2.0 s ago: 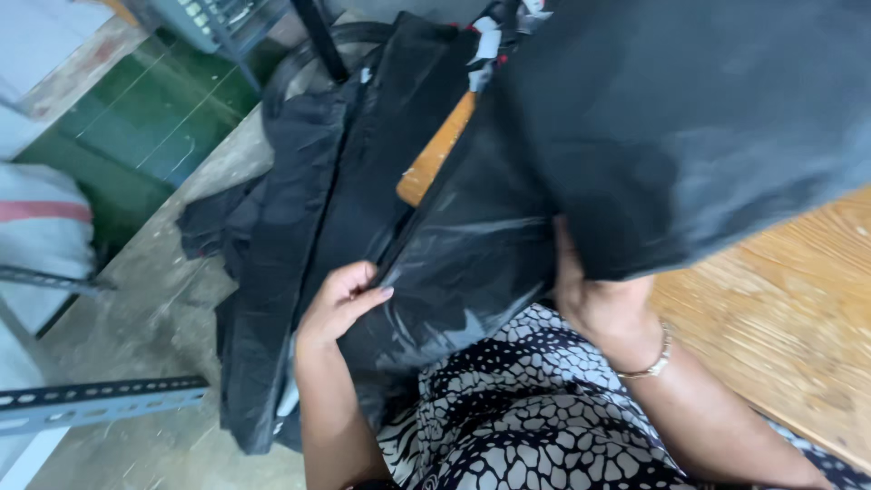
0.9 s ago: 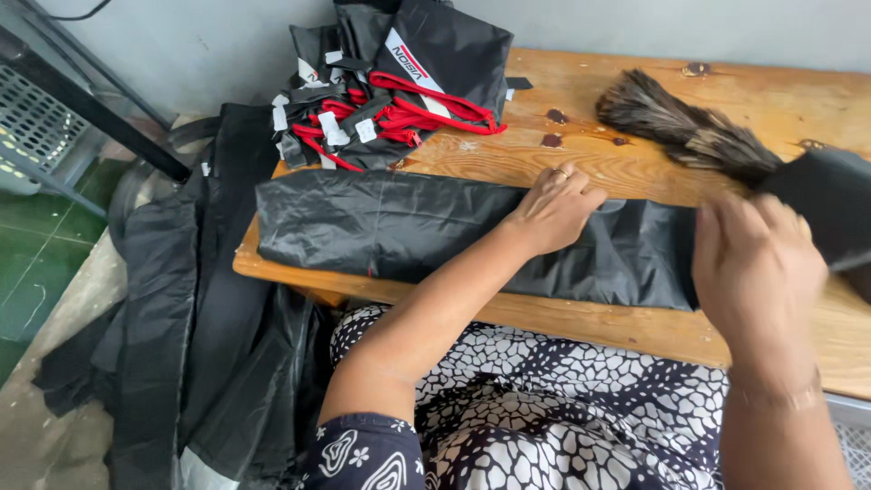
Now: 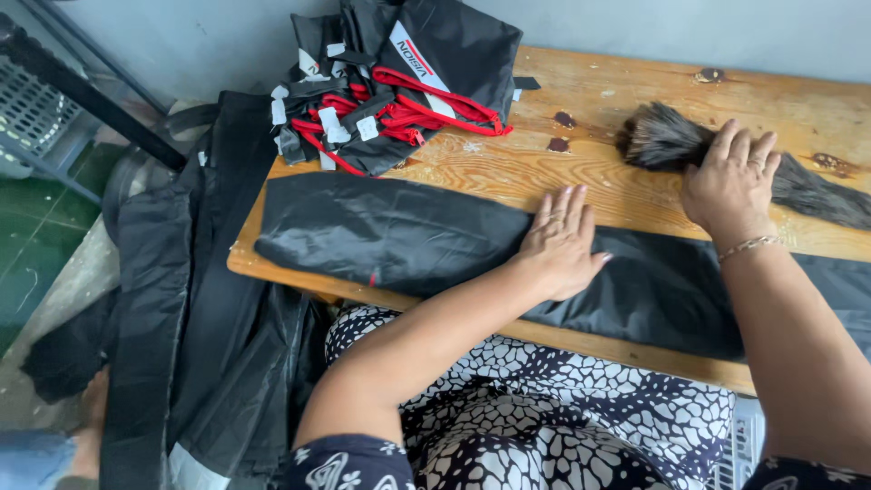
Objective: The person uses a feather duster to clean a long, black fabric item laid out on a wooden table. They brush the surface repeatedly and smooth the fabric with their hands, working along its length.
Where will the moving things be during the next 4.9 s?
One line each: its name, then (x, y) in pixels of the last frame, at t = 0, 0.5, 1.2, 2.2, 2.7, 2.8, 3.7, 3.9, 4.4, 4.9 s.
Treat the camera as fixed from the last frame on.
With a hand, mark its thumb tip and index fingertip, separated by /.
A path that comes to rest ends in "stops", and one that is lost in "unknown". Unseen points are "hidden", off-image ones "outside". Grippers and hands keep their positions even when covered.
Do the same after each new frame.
long black fabric cover with red patch: (612, 283) (620, 255) (623, 248) (598, 246) (609, 247) (653, 253) (576, 265) (560, 253) (587, 225) (604, 240)
feather duster with green handle: (776, 177) (774, 143) (627, 309) (693, 291) (738, 287) (646, 309) (641, 293) (601, 295) (570, 302) (714, 284)
left hand: (611, 252)/(591, 202) (609, 229)/(587, 191) (507, 203)/(503, 183) (508, 181)/(505, 190) (512, 183)/(504, 166) (511, 185)/(502, 165) (516, 207)/(489, 197) (502, 195)/(497, 192) (460, 163)/(464, 145) (538, 206)/(521, 178)
right hand: (687, 170)/(737, 123) (700, 136)/(656, 92) (536, 274)/(522, 237) (648, 212)/(647, 239) (691, 213)/(705, 225) (576, 252)/(593, 230) (627, 273)/(647, 218) (642, 258)/(615, 216) (564, 250)/(544, 217) (702, 261)/(686, 226)

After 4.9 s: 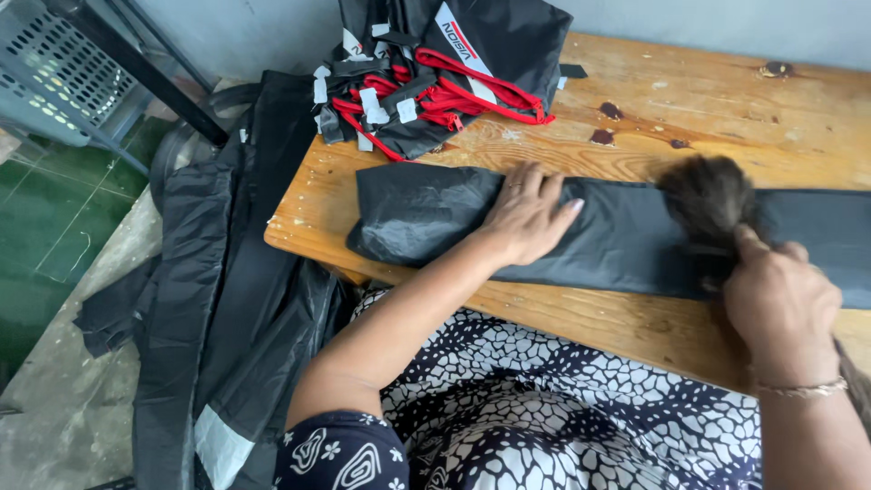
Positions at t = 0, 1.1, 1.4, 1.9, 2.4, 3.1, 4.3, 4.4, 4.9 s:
long black fabric cover with red patch: (646, 240) (707, 248) (732, 248) (730, 247) (735, 250) (757, 230) (752, 252) (759, 251) (700, 263)
feather duster with green handle: (776, 286) (824, 304) (671, 325) (673, 327) (679, 326) (743, 306) (674, 233) (684, 233) (696, 220)
left hand: (579, 199)/(562, 171) (585, 207)/(561, 155) (586, 215)/(557, 156) (583, 219)/(565, 171) (592, 232)/(582, 180) (591, 245)/(572, 187) (584, 256)/(553, 190) (578, 254)/(554, 180) (572, 249)/(568, 206)
right hand: (752, 269)/(736, 231) (792, 262)/(793, 239) (613, 284)/(594, 241) (615, 291)/(597, 248) (631, 290)/(613, 243) (709, 256)/(689, 244) (592, 176)/(632, 161) (595, 191)/(645, 154) (717, 260)/(731, 242)

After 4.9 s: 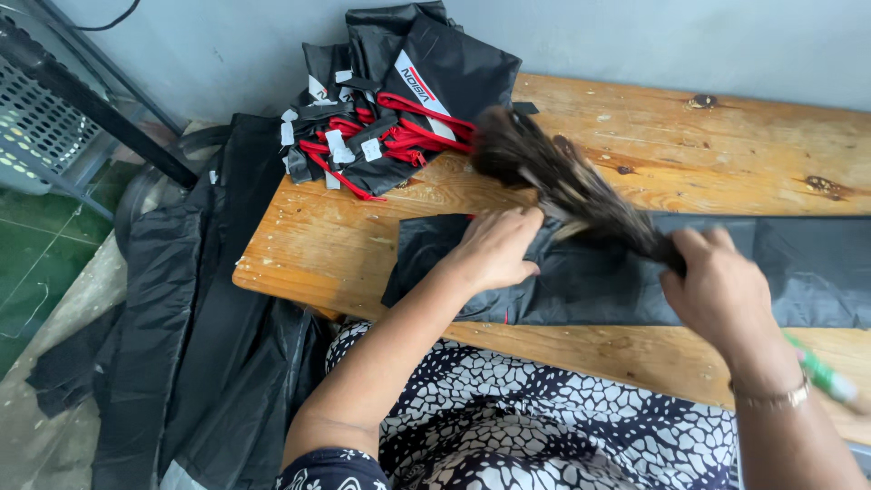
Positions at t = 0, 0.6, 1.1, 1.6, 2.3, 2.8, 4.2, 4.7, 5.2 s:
long black fabric cover with red patch: (653, 279) (648, 297) (638, 307) (619, 233) (642, 234) (638, 279) (667, 257) (676, 265) (678, 264)
feather duster with green handle: (646, 238) (588, 227) (585, 235) (604, 123) (669, 191) (653, 212) (600, 247) (787, 289) (593, 249)
left hand: (536, 273)/(529, 232) (554, 286)/(550, 298) (547, 299)/(546, 319) (526, 286)/(524, 290) (545, 246)/(525, 222) (567, 275)/(555, 244) (564, 286)/(540, 229) (558, 283)/(539, 221) (548, 259)/(515, 201)
right hand: (669, 275)/(679, 257) (594, 253)/(592, 232) (610, 250)/(596, 241) (643, 156)/(652, 146) (680, 228)/(707, 240) (657, 264)/(675, 284) (613, 270)/(619, 220) (779, 312)/(804, 286) (604, 276)/(595, 235)

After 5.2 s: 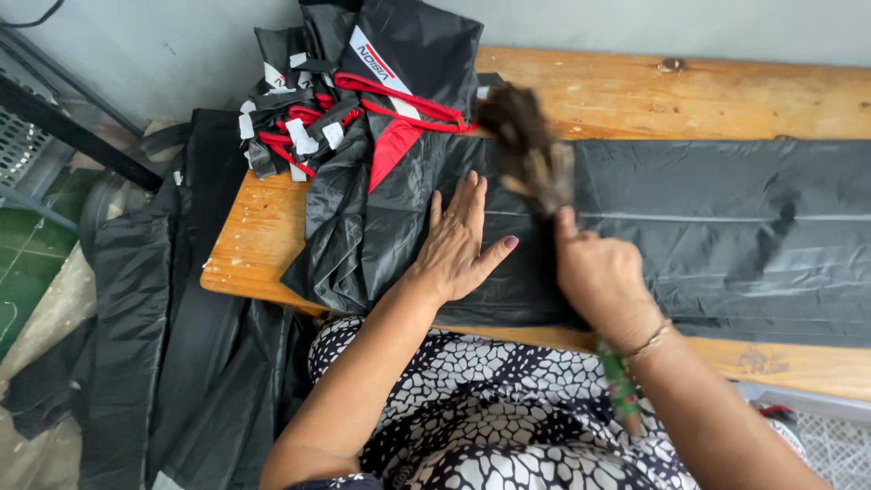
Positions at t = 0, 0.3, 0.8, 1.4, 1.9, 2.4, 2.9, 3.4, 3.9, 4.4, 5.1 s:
long black fabric cover with red patch: (646, 234) (619, 234) (652, 237) (638, 233) (642, 235) (605, 234) (636, 237) (623, 239) (645, 246) (621, 259) (577, 274)
feather duster with green handle: (565, 225) (651, 194) (569, 227) (553, 233) (595, 243) (633, 230) (715, 230) (637, 243) (595, 273) (583, 274) (696, 248)
left hand: (517, 238)/(483, 181) (520, 236)/(484, 184) (509, 238)/(480, 178) (505, 238)/(472, 174) (513, 242)/(478, 177) (523, 258)/(485, 185) (502, 301)/(487, 202) (540, 261)/(494, 199) (524, 280)/(496, 215) (554, 280)/(554, 227) (534, 311)/(510, 256)
right hand: (576, 252)/(565, 210) (655, 209)/(655, 186) (576, 253)/(573, 214) (570, 274)/(557, 226) (611, 289)/(600, 237) (637, 261)/(643, 225) (720, 272)/(720, 231) (645, 247)/(643, 261) (621, 312)/(601, 261) (605, 319)/(587, 267) (698, 280)/(702, 249)

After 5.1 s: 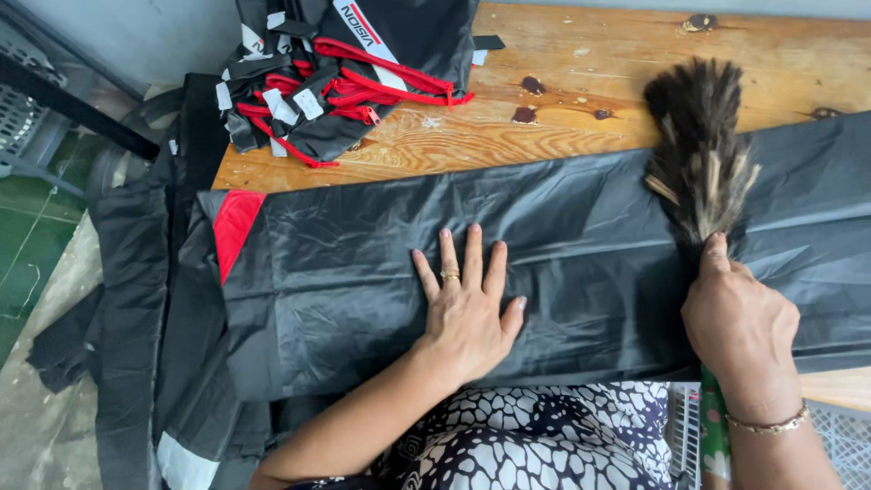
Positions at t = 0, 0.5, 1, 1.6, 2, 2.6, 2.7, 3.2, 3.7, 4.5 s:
long black fabric cover with red patch: (572, 265) (546, 252) (562, 245) (558, 249) (552, 249) (554, 249) (554, 257) (565, 250) (665, 245) (644, 236)
feather duster with green handle: (710, 238) (695, 227) (788, 223) (702, 221) (595, 239) (717, 215) (595, 261) (698, 234) (690, 232) (707, 196)
left hand: (523, 303)/(500, 243) (514, 254)/(487, 192) (513, 252)/(495, 193) (515, 258)/(496, 194) (515, 261)/(494, 199) (464, 208)/(444, 154) (469, 197)/(440, 151) (479, 172)/(469, 160) (626, 137)/(610, 119) (589, 213)/(564, 142)
right hand: (709, 274)/(718, 239) (704, 267)/(703, 224) (797, 260)/(792, 243) (720, 240)/(710, 254) (599, 267)/(594, 235) (716, 250)/(715, 229) (620, 310)/(606, 256) (699, 267)/(704, 238) (687, 278)/(698, 237) (704, 234)/(719, 190)

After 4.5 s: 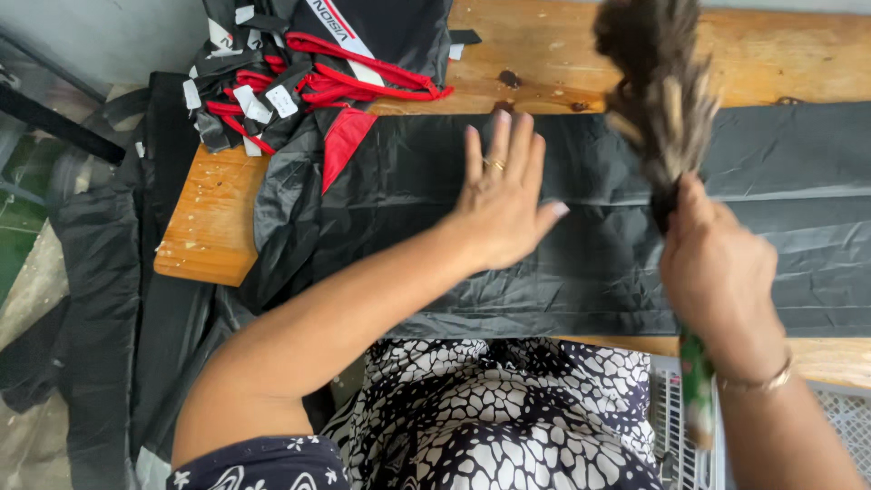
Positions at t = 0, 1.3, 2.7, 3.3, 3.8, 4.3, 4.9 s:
long black fabric cover with red patch: (619, 225) (602, 221) (597, 222) (587, 222) (581, 226) (585, 225) (571, 229)
feather duster with green handle: (676, 184) (704, 185) (704, 185) (695, 183) (629, 210) (743, 223) (591, 266)
left hand: (566, 204)/(539, 135) (520, 255)/(503, 194) (515, 252)/(495, 190) (517, 253)/(493, 194) (516, 251)/(491, 191) (512, 251)/(512, 198) (490, 242)/(436, 175)
right hand: (675, 220)/(688, 177) (502, 272)/(531, 217) (468, 226)/(498, 176) (656, 209)/(689, 162) (646, 238)/(643, 196) (748, 266)/(747, 219) (616, 288)/(595, 256)

